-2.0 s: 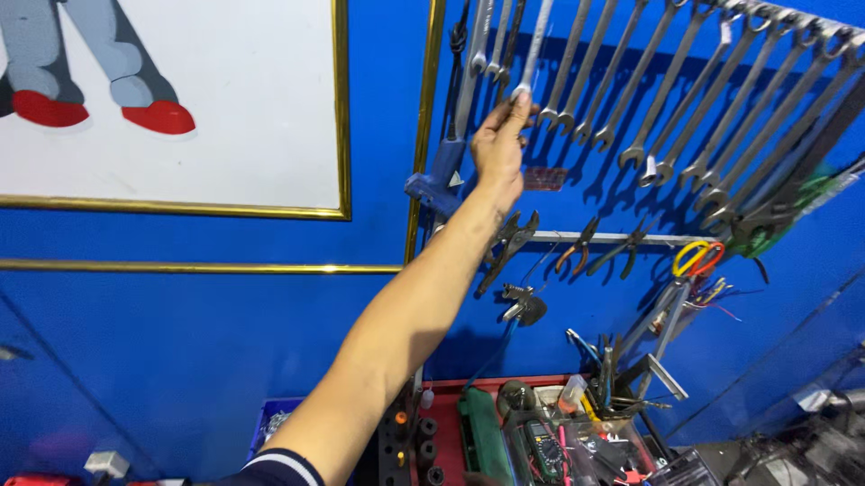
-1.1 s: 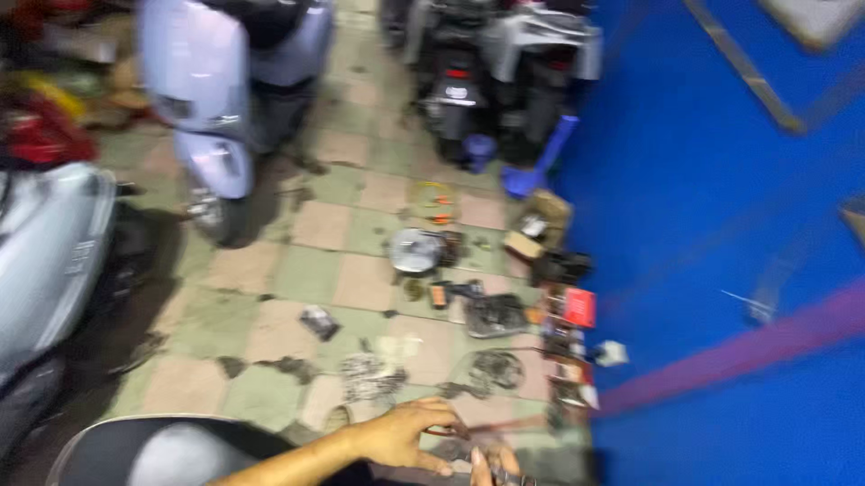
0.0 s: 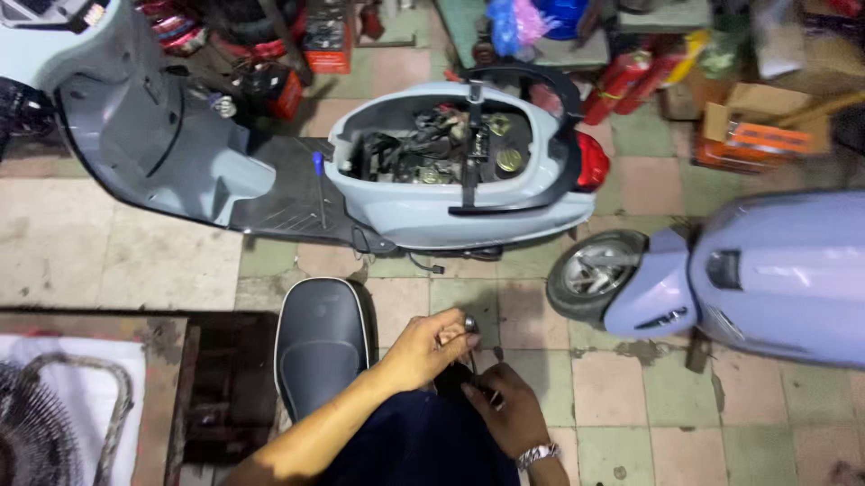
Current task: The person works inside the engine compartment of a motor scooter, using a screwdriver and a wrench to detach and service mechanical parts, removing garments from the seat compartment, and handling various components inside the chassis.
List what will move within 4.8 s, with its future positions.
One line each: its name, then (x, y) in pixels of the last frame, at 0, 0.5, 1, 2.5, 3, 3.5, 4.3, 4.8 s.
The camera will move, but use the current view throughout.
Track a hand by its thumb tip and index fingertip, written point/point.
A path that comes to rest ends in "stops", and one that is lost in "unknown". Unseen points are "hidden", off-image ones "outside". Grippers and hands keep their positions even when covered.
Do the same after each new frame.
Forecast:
silver combination wrench: (472, 354) (460, 208) (489, 149) hidden hidden hidden hidden hidden
left hand: (475, 331)/(451, 332) (474, 212)/(471, 218) (495, 149)/(491, 147) (494, 184)/(500, 179) (498, 177)/(503, 166) (492, 195)/(494, 184) (494, 180)/(495, 172) (495, 178)/(495, 166)
right hand: (470, 383)/(479, 380) (502, 257)/(505, 244) (482, 208)/(496, 196) (498, 205)/(506, 199) (498, 205)/(508, 204) (488, 189)/(501, 187) (493, 187)/(497, 193) (494, 220)/(506, 217)

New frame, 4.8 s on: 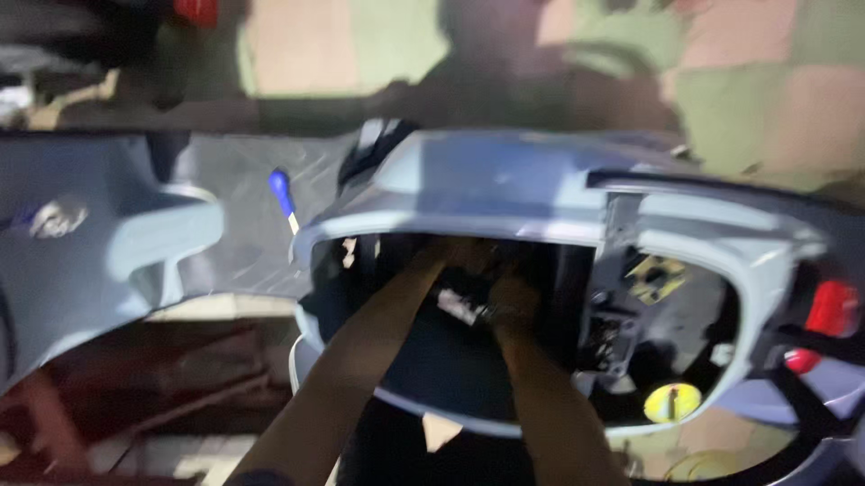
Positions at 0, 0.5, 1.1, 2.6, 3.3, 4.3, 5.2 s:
left hand: (501, 233)/(502, 208) (500, 235)/(497, 202) (499, 233)/(494, 203) (511, 213)/(522, 184) (500, 206)/(498, 185) (292, 248)/(292, 243) (507, 212)/(500, 192)
right hand: (492, 283)/(511, 269) (502, 277)/(507, 276) (511, 200)/(526, 203) (498, 271)/(506, 261) (505, 274)/(515, 267) (540, 220)/(551, 196) (540, 233)/(544, 234)

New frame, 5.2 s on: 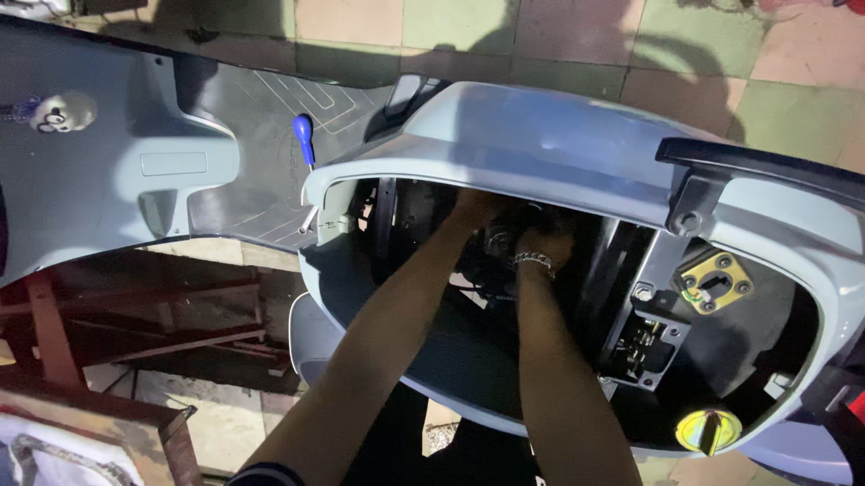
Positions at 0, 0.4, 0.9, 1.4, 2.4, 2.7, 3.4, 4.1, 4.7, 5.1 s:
right hand: (545, 219)/(548, 220) (540, 214)/(544, 203) (539, 209)/(550, 204) (538, 207)/(542, 203) stops

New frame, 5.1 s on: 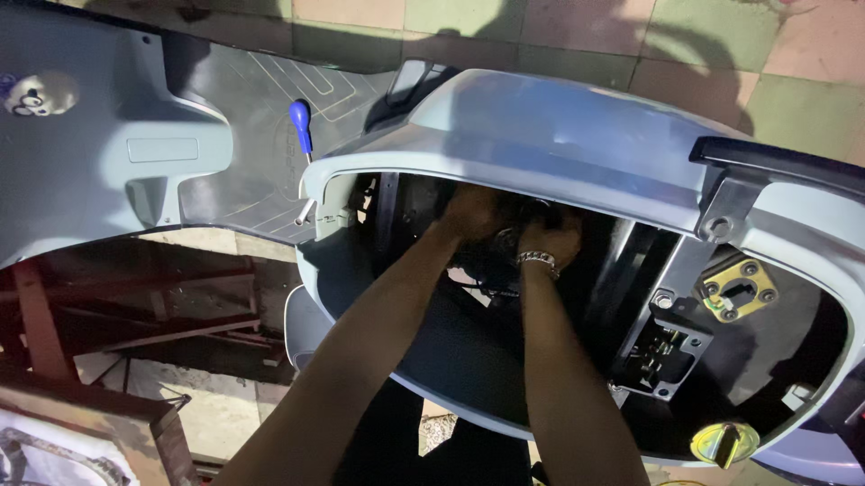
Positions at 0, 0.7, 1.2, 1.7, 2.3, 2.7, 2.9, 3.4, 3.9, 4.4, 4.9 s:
metal carburetor with round brass cap: (507, 242) (507, 242) (507, 242) (507, 242) (507, 242) (507, 242) (507, 242) (507, 242) (524, 229) (510, 245) (510, 245)
left hand: (517, 207)/(517, 174) (509, 197)/(510, 171) (515, 204)/(514, 175) (518, 201)/(517, 176) (535, 196)/(535, 174) (544, 211)/(539, 176) (535, 207)/(534, 178) (494, 195)/(496, 174) (497, 203)/(499, 180) (490, 228)/(488, 227) (358, 284)/(356, 282)
right hand: (541, 215)/(558, 206) (542, 212)/(557, 204) (546, 211)/(566, 208) (546, 198)/(561, 201) (542, 181)/(559, 180) (540, 164)/(553, 165) (540, 168)/(551, 169) (538, 220)/(551, 195) (531, 239)/(537, 239) (524, 272)/(528, 265) (359, 286)/(381, 246)

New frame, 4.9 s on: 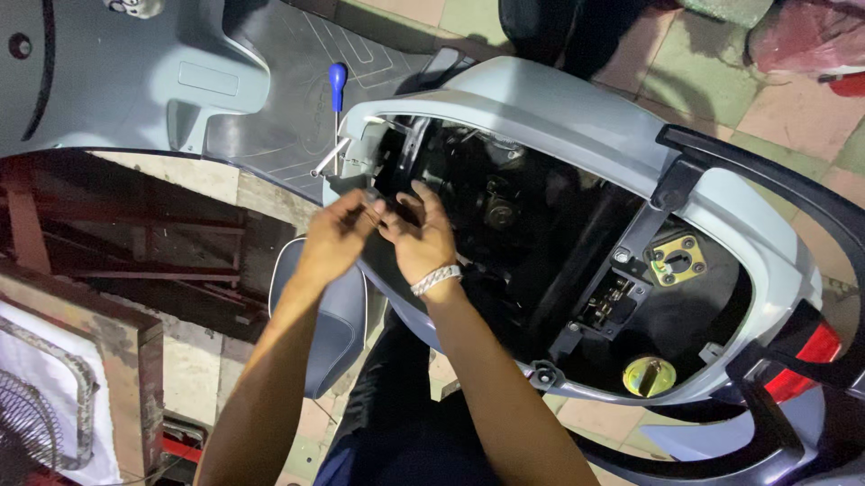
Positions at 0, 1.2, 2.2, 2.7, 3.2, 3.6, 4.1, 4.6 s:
metal carburetor with round brass cap: (500, 212) (498, 197) (489, 182) (485, 182) (464, 140) (468, 134) (480, 145) (475, 154)
left hand: (389, 213)/(383, 214) (498, 191)/(511, 193) (497, 184)/(494, 195) (502, 190)/(496, 198) (460, 116)/(473, 141) (463, 101)/(478, 123) (481, 119)/(467, 134) (476, 125)/(470, 151)
right hand: (388, 215)/(410, 186) (503, 239)/(513, 231) (520, 232)/(524, 223) (516, 235)/(522, 225) (498, 234)/(517, 197) (471, 188)/(513, 160) (481, 179)/(486, 184) (478, 190)/(484, 193)

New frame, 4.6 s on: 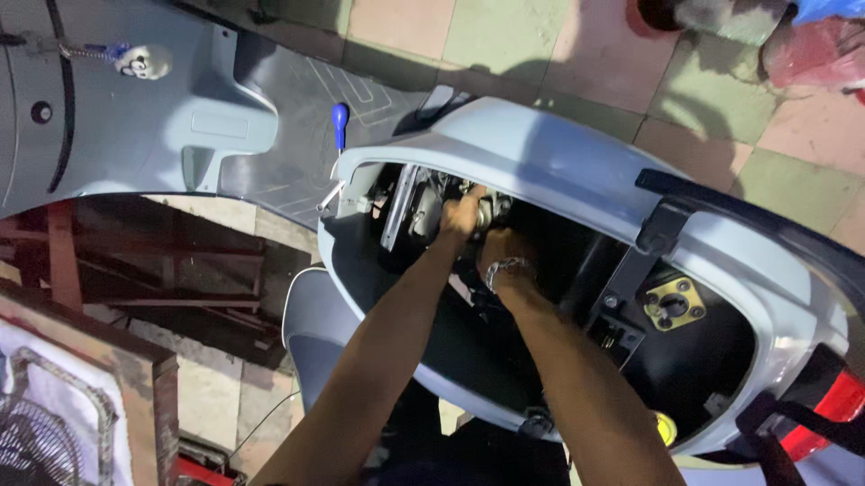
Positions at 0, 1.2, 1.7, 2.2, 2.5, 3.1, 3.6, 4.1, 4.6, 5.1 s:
blue-handled screwdriver: (341, 142) (341, 142) (341, 142) (341, 142) (341, 142) (341, 142) (341, 142) (314, 148) (245, 146) (484, 404)
metal carburetor with round brass cap: (484, 209) (487, 223) (478, 232) (469, 227) (461, 220) (481, 216) stops
small black engine part: hidden hidden hidden hidden hidden (397, 337) (310, 224) (307, 208) (304, 190) (300, 168)
left hand: (482, 182)/(478, 206) (477, 194)/(481, 212) (478, 196)/(480, 196) (471, 200)/(477, 207) (449, 208)/(446, 224) (419, 338)/(414, 332) (320, 212)/(315, 214) (349, 173)/(341, 169) (307, 177)/(300, 174) (455, 256)/(437, 219)
right hand: (490, 248)/(495, 249) (506, 236)/(496, 251) (493, 241)/(477, 253) (456, 260)/(463, 258) (462, 286)/(474, 283) (402, 361)/(431, 315) (290, 288)/(299, 263) (297, 258)/(303, 239) (299, 253)/(305, 238) (485, 386)/(493, 374)

